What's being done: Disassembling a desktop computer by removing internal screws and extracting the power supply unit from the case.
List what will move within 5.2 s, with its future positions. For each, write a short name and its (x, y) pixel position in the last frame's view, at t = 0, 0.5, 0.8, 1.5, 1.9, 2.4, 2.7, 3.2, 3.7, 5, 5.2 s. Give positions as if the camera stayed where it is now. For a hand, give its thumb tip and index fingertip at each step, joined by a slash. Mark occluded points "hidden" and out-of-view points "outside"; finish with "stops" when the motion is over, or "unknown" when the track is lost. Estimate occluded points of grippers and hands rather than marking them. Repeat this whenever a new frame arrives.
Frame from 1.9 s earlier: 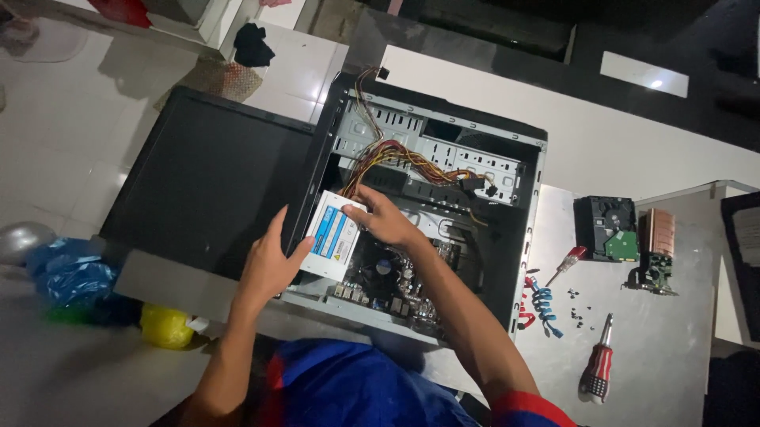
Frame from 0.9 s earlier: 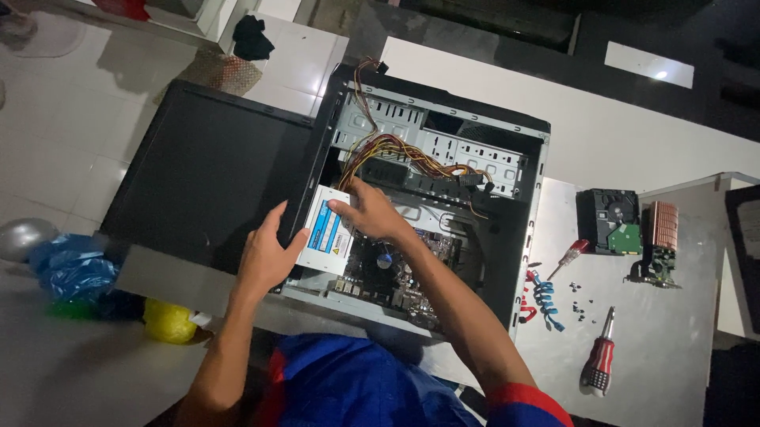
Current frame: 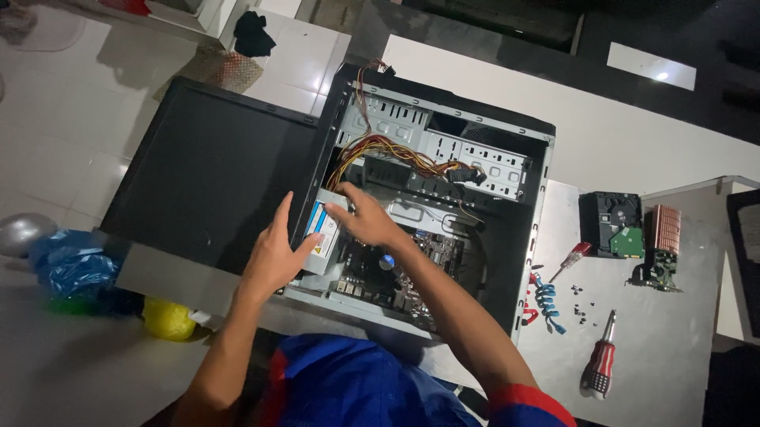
silver power supply unit: (322, 231) (317, 250) stops
large red screwdriver with dotted grip: (603, 357) (603, 357) (603, 357) (603, 357) (603, 357) (603, 357) (603, 357) (603, 357) (603, 357) (615, 344) (610, 338)
left hand: (318, 234)/(289, 196) (317, 236)/(289, 194) (317, 236)/(290, 191) (317, 232)/(327, 212) stops
right hand: (326, 205)/(332, 193) (315, 224)/(322, 217) (321, 230)/(323, 222) (323, 232)/(328, 215) (327, 238)/(333, 213) (382, 332)/(397, 298) (425, 335)/(432, 341) (422, 335)/(428, 335) (438, 325)/(445, 330) (597, 327)/(607, 329) (596, 324)/(603, 327)

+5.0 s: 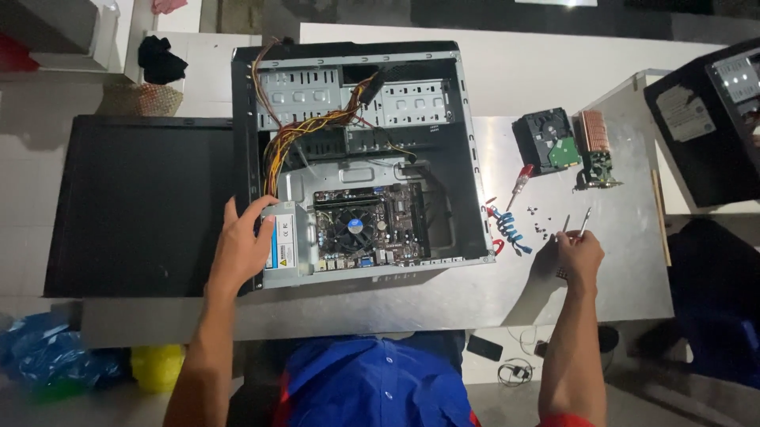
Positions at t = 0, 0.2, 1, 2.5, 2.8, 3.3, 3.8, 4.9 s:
large red screwdriver with dotted grip: (578, 243) (573, 240) (554, 231) (335, 328) (323, 334) (323, 338) (327, 332) (333, 343)
small dark screw: hidden hidden hidden (309, 308) (303, 308) (303, 296) (304, 289) (305, 289)
left hand: (270, 218)/(279, 199) (268, 218)/(278, 199) (278, 224)/(278, 211) (302, 307)/(315, 299) (298, 308)/(305, 297) (302, 295)/(305, 289) (299, 288)/(307, 283) (294, 221)/(284, 196)
right hand: (561, 234)/(570, 233) (559, 232)/(566, 233) (522, 230)/(529, 226) (324, 325)/(322, 322) (311, 329)/(315, 333) (308, 320)/(317, 316) (313, 313)/(321, 311) (315, 319)/(328, 318)

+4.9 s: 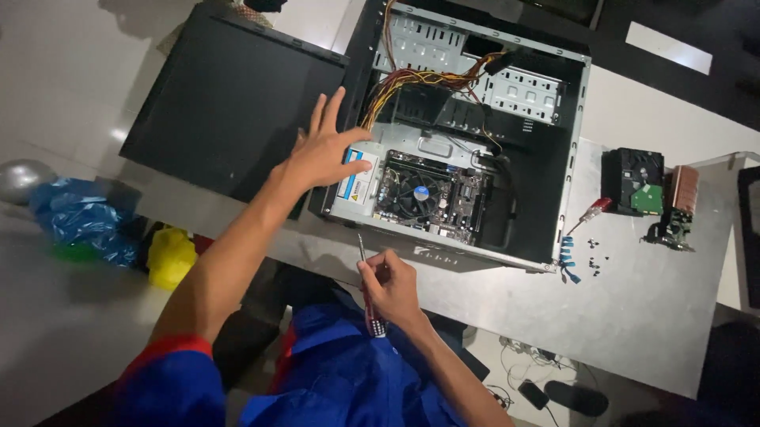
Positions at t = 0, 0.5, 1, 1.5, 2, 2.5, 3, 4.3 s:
large red screwdriver with dotted grip: (370, 291) (359, 296) (358, 294) (353, 292) stops
right hand: (359, 264)/(369, 268) (354, 258)/(361, 265) (355, 252)/(361, 258) (356, 249)/(346, 255) (349, 249)/(355, 258) (355, 245)/(345, 249) (352, 247)/(350, 251) (353, 239)/(354, 241)

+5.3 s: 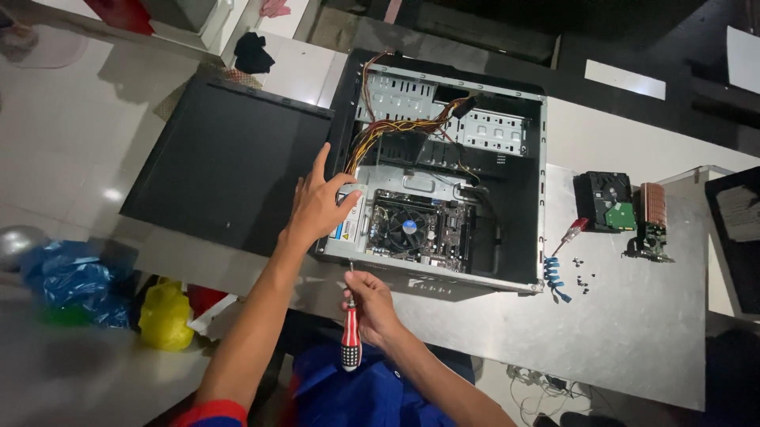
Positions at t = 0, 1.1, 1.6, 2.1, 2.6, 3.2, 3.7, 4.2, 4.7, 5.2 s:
right hand: (348, 275)/(347, 278) (349, 270)/(347, 274) (346, 268)/(353, 279) (334, 301)/(344, 300) (334, 328)/(346, 328) (340, 322)/(353, 316) (353, 310)/(338, 306) (353, 310)/(348, 324) (339, 319)/(350, 321) (363, 308)/(344, 317)

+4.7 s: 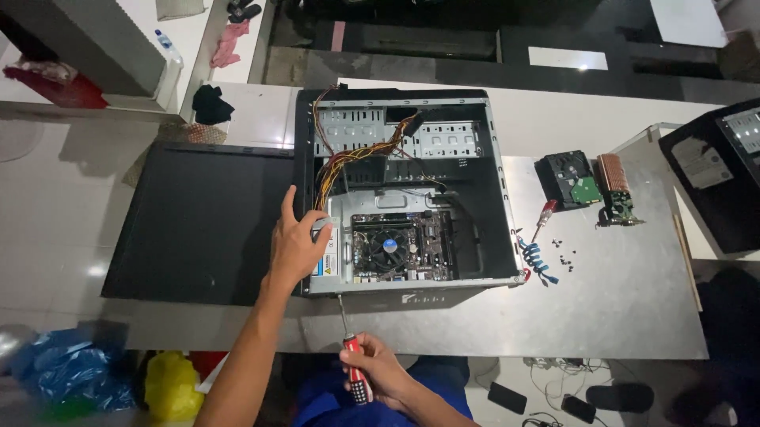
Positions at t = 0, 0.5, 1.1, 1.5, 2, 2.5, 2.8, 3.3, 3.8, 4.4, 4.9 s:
large red screwdriver with dotted grip: (353, 353) (358, 353) (360, 351) (359, 354) (344, 357) (348, 356) (367, 339) (526, 326) (585, 257) (571, 243) (569, 238)
left hand: (329, 227)/(326, 219) (329, 227)/(327, 220) (325, 227)/(326, 209) (285, 310)/(295, 318) (341, 298)/(345, 301) (340, 296)/(344, 300) (342, 297)/(341, 298) (341, 297)/(336, 301) (338, 293)/(333, 301) (340, 301)/(331, 300) (339, 301)/(331, 301)
right hand: (339, 351)/(350, 351) (360, 335)/(343, 348) (356, 330)/(354, 331) (350, 335)/(351, 334) (342, 336)/(337, 332) (341, 349)/(340, 344) (357, 347)/(356, 348) (505, 314)/(506, 322) (565, 255)/(570, 251) (558, 244)/(562, 244) (558, 239)/(561, 240)

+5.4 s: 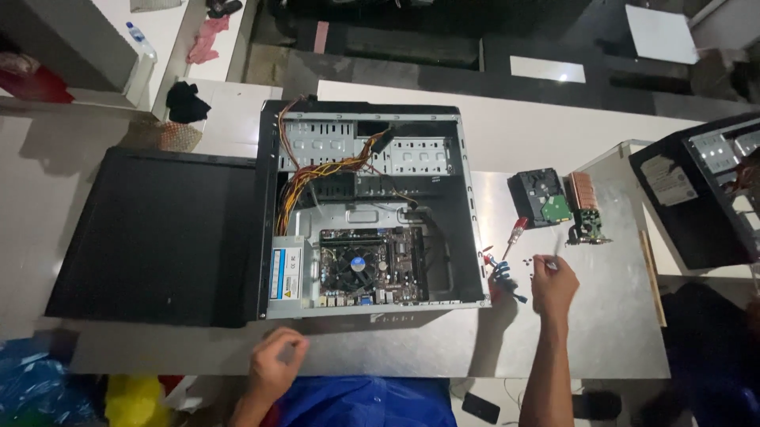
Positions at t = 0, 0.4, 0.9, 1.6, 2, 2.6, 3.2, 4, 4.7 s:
large red screwdriver with dotted grip: (552, 267) (471, 347) (372, 367) (350, 366) (342, 361) (334, 359) (331, 357) (325, 356) (289, 385)
small dark screw: hidden hidden (345, 367) (322, 344) (314, 344) (305, 342) (304, 338) (302, 332) (270, 330)
left hand: (306, 343)/(306, 347) (377, 373)/(387, 368) (348, 371)/(352, 372) (318, 345)/(323, 336) (310, 344)/(312, 336) (301, 341)/(303, 337) (300, 337)/(301, 333) (300, 329)/(299, 328) (269, 327)/(269, 324)
right hand: (539, 260)/(536, 259) (439, 353)/(442, 347) (344, 373)/(351, 373) (342, 368)/(346, 376) (333, 363)/(333, 367) (322, 358)/(317, 350) (320, 355)/(311, 344) (312, 354)/(319, 345) (274, 358)/(283, 358)

